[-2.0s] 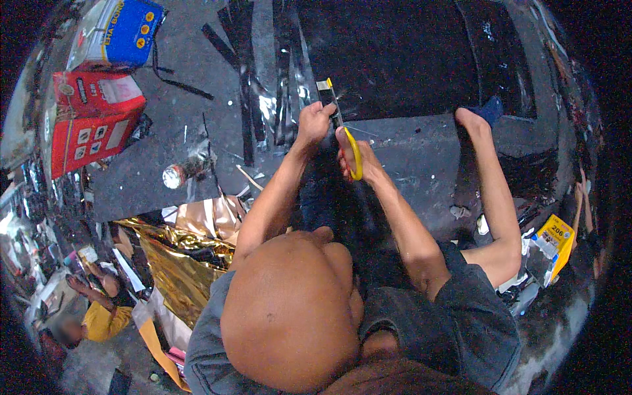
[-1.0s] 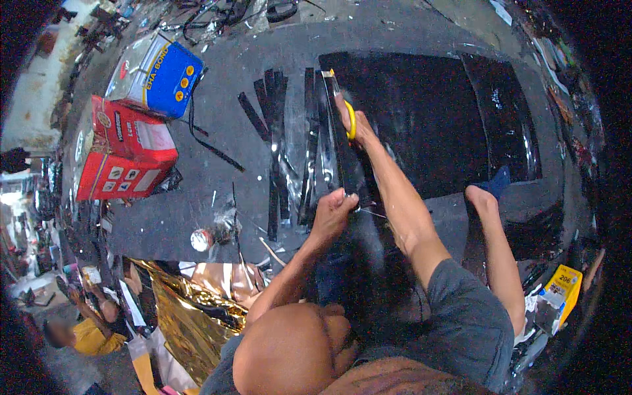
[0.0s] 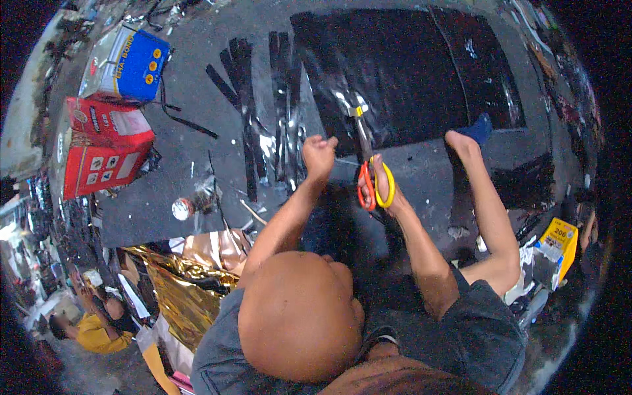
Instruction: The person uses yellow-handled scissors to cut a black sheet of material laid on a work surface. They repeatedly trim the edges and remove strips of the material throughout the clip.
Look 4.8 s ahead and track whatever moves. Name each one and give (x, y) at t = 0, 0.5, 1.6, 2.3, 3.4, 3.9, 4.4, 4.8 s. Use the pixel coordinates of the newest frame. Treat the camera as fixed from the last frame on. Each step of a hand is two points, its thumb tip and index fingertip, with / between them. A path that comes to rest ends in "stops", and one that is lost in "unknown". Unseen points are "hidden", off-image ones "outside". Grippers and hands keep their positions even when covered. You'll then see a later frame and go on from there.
yellow and red handled scissors: (368, 162) (339, 204) (337, 183) (334, 174) (298, 32) (306, 20) (364, 177) (345, 197)
large glossy black sheet: (407, 77) (401, 91) (397, 86) (397, 82) (396, 65) (405, 69) (405, 82) (403, 92)
narrow black strip: hidden hidden hidden hidden (299, 91) (293, 107) hidden hidden
left hand: (335, 142)/(326, 139) (314, 133)/(314, 134) (324, 146)/(319, 153) (323, 141)/(319, 151) (314, 149)/(305, 163) (286, 177)/(273, 171) (329, 137)/(321, 136) (322, 133)/(323, 135)
right hand: (378, 153)/(364, 181) (349, 203)/(337, 226) (340, 181)/(336, 207) (333, 176)/(336, 200) (291, 22)/(300, 52) (302, 16)/(309, 40) (372, 173)/(358, 201) (356, 198)/(342, 221)

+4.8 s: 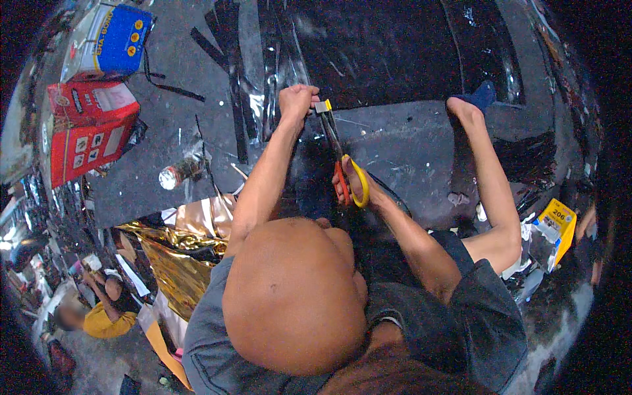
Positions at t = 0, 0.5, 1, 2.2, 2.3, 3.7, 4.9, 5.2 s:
yellow and red handled scissors: (341, 156) (343, 141) (341, 133) (308, 21) (307, 16) (385, 103) (333, 160) (334, 150)
large glossy black sheet: (403, 49) (402, 46) (404, 48) (398, 23) (397, 23) (415, 35) (390, 50) (391, 50)
left hand: (315, 90)/(317, 92) (320, 92)/(318, 98) (328, 105)/(321, 112) (327, 100)/(317, 115) (325, 101)/(316, 115) (290, 69)/(277, 59) (307, 91)/(307, 96) (309, 92)/(306, 99)
right hand: (353, 157)/(338, 182) (349, 140)/(342, 168) (342, 136)/(339, 161) (302, 12)/(314, 36) (298, 7)/(310, 31) (404, 103)/(377, 127) (344, 156)/(327, 185) (338, 151)/(330, 175)

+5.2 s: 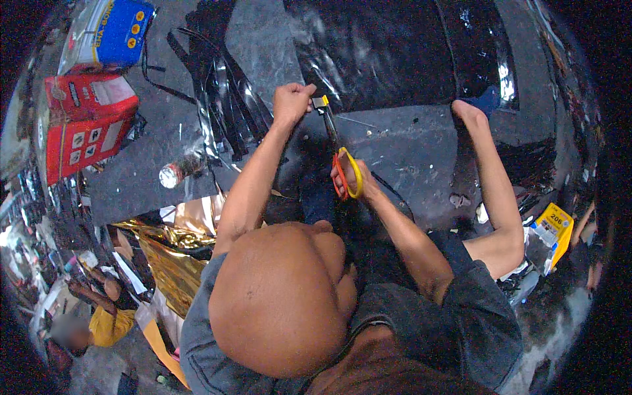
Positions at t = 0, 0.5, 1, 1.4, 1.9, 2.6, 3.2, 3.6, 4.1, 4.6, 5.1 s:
yellow and red handled scissors: (339, 149) (335, 142) (334, 135) (333, 131) (314, 58) outside (364, 133) (344, 160) (349, 145) (345, 136) (344, 134)
large glossy black sheet: (400, 51) (397, 47) (394, 42) (396, 37) (396, 32) (419, 30) (407, 42) (407, 54) stops
narrow black strip: hidden hidden hidden hidden (302, 62) (290, 36) (276, 60) stops
left hand: (314, 90)/(310, 97) (323, 108)/(318, 118) (322, 102)/(319, 113) (319, 98)/(322, 103) (318, 95)/(321, 103) (299, 122)/(292, 131) (322, 91)/(311, 88) (323, 88)/(321, 91) (327, 90)/(320, 98) (335, 104)/(332, 111) (333, 102)/(330, 112)
right hand: (343, 150)/(334, 175) (332, 148)/(332, 168) (331, 139)/(335, 165) (329, 133)/(334, 159) (309, 51)/(314, 79) outside (370, 129)/(359, 157) (345, 165)/(338, 183) (347, 147)/(345, 171) (341, 149)/(341, 163) (340, 142)/(342, 162)

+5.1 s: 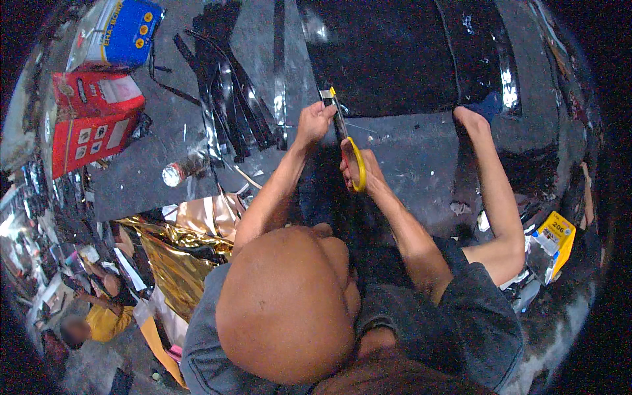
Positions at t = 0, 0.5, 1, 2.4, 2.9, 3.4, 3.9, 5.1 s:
yellow and red handled scissors: (346, 139) (331, 72) outside (357, 159) (360, 154) (360, 150) (357, 140) (324, 7)
large glossy black sheet: (407, 56) (405, 41) (409, 29) (412, 62) (412, 61) (411, 58) (412, 58) (415, 32)
narrow black strip: hidden (319, 72) (310, 53) (284, 60) stops
left hand: (335, 107)/(333, 117) (333, 106)/(327, 119) (327, 122)/(322, 134) (334, 90)/(333, 93) (335, 91)/(333, 94) (346, 112)/(340, 118) (345, 111)/(340, 118) (344, 108)/(337, 121)
right hand: (342, 147)/(343, 167) (328, 61)/(332, 91) outside/(313, 12) (354, 164)/(350, 182) (362, 156)/(356, 178) (359, 153)/(357, 175) (355, 154)/(348, 153) outside/(326, 19)

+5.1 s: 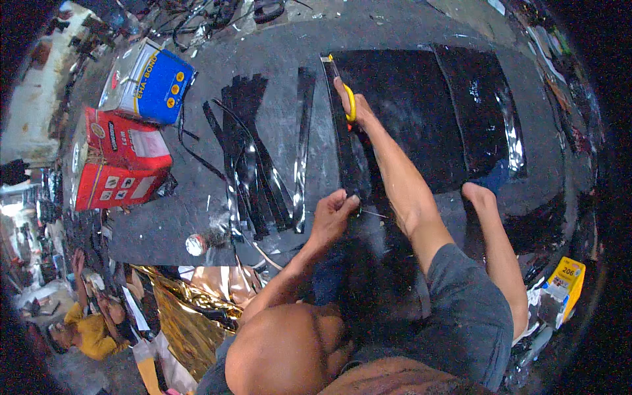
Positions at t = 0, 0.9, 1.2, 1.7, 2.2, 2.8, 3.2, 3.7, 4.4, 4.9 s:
yellow and red handled scissors: (342, 90) (462, 118) (459, 115) (477, 119) (500, 125) (362, 240) (338, 253) (341, 235) (338, 227) (336, 226)
large glossy black sheet: (425, 117) (425, 122) (429, 124) (460, 126) (446, 126) (414, 139) stops
narrow black strip: (343, 140) (315, 121) (315, 121) (315, 121) (315, 121) hidden hidden hidden hidden hidden
left hand: (357, 198)/(350, 210) (340, 178)/(333, 170) (340, 159)/(333, 153) (338, 158)/(327, 152) (341, 146)/(335, 158) (325, 174)/(322, 181) (326, 175)/(324, 182) (327, 180)/(322, 188) (332, 196)/(324, 205) (329, 191)/(325, 201)
right hand: (334, 80)/(343, 101) (460, 136)/(478, 126) (468, 132)/(478, 122) unknown

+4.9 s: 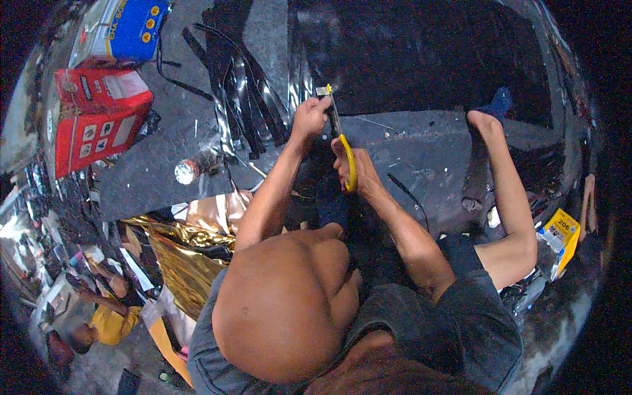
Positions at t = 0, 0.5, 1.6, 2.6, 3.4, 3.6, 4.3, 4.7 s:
yellow and red handled scissors: (340, 138) (333, 114) outside (355, 162) (355, 149) (353, 146) (344, 101) (333, 50)
large glossy black sheet: (417, 57) (414, 48) (427, 38) (429, 61) (428, 62) (428, 63) (428, 45) (430, 39)
narrow black strip: hidden (318, 88) (287, 70) stops
narrow black strip: hidden hidden hidden hidden hidden hidden (328, 83) (326, 61)
left hand: (330, 102)/(325, 113) (327, 104)/(325, 115) (283, 143)/(264, 125) (332, 95)/(331, 100) (342, 111)/(338, 119) (343, 112)/(340, 121) (342, 103)/(340, 116) (345, 108)/(334, 122)
right hand: (335, 144)/(336, 169) (333, 118)/(334, 144) outside/(331, 15) (365, 160)/(347, 186) (353, 155)/(350, 173) (353, 150)/(352, 174) (343, 100)/(346, 130) (327, 43)/(334, 67)

